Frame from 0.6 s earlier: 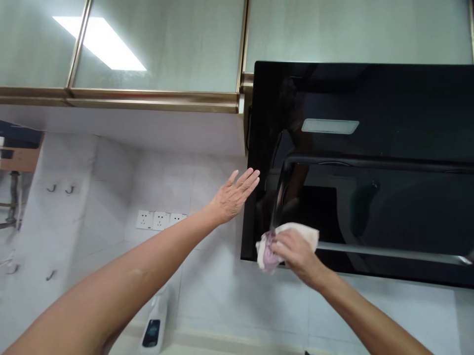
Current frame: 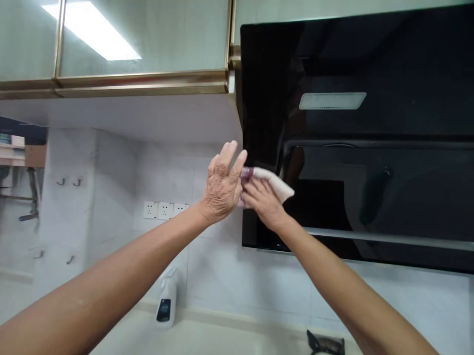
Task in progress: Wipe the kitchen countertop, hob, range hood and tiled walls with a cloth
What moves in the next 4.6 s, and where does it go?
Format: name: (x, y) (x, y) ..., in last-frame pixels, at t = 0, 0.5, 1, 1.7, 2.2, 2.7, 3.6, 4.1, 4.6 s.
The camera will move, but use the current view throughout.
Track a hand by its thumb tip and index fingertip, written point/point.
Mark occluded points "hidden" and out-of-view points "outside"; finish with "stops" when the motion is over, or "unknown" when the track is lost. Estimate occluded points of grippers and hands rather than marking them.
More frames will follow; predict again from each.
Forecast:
pale pink cloth with purple stripe: (264, 183) (314, 249) (384, 240) (377, 244) outside (437, 158) outside (385, 200) (312, 225)
left hand: (238, 180)/(247, 153) (262, 197)/(277, 180) (265, 200)/(276, 179) (278, 201)/(276, 178) (272, 199)/(278, 178) (263, 203)/(274, 176) (275, 202)/(276, 172) stops
right hand: (249, 200)/(241, 195) (311, 258)/(299, 255) (383, 259)/(377, 244) (380, 256)/(372, 248) outside (395, 170)/(415, 148) outside (359, 208)/(368, 191) (309, 235)/(299, 231)

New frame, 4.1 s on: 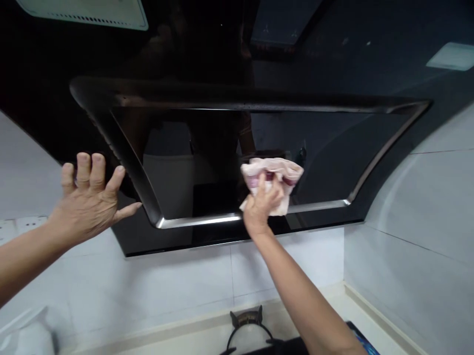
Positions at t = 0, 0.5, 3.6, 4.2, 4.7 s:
pale pink cloth with purple stripe: (271, 180) (210, 219) (35, 106) (402, 3) outside
right hand: (251, 192)/(258, 173) (204, 232)/(195, 230) (0, 155)/outside (344, 51)/outside (434, 72)/outside

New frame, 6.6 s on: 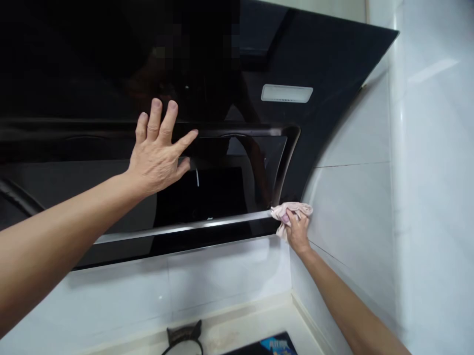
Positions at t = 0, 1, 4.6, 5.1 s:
pale pink cloth with purple stripe: (291, 214) (261, 241) (264, 323) (305, 335)
left hand: (198, 159)/(191, 131) (191, 164)/(192, 141) unknown
right hand: (288, 222)/(284, 210) (268, 245)/(253, 238) (267, 327)/(260, 323) (311, 350)/(302, 335)

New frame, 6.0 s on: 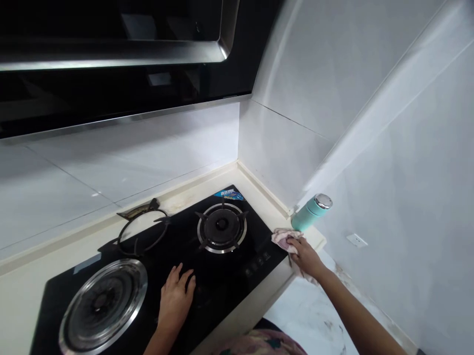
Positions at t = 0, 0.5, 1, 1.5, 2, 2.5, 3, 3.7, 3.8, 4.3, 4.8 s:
pale pink cloth with purple stripe: (290, 246) (280, 221) (190, 208) (219, 196) (244, 200) (266, 230) (301, 318) (309, 242) (301, 258) (286, 283) (262, 208)
left hand: (191, 279)/(191, 271) (190, 281)/(191, 274) (189, 286)/(191, 277) (189, 286)/(191, 277) (186, 264)/(188, 249) (190, 260)/(188, 245) (194, 257)/(189, 243) (191, 257)/(186, 242) (192, 256)/(187, 242) (191, 257)/(187, 243) (189, 261)/(185, 246)
right hand: (294, 254)/(286, 242) (286, 223)/(280, 210) (196, 207)/(186, 211) (224, 194)/(218, 199) (247, 206)/(241, 202) (264, 237)/(259, 226) (305, 323)/(290, 316) (302, 255)/(300, 242) (294, 270)/(291, 254) (298, 277)/(289, 264) (258, 210)/(257, 199)

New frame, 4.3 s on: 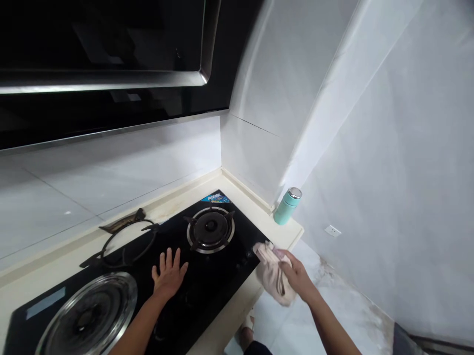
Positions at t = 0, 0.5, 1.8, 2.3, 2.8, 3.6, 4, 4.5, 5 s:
pale pink cloth with purple stripe: (273, 269) (248, 209) (294, 245) (235, 337) (269, 257) (223, 326) (242, 294) (222, 275) (272, 264)
right hand: (282, 261)/(274, 253) (245, 210)/(243, 201) (290, 249)/(289, 243) outside (273, 259)/(266, 248) outside (251, 291)/(242, 289) (223, 284)/(218, 279) (276, 270)/(274, 262)

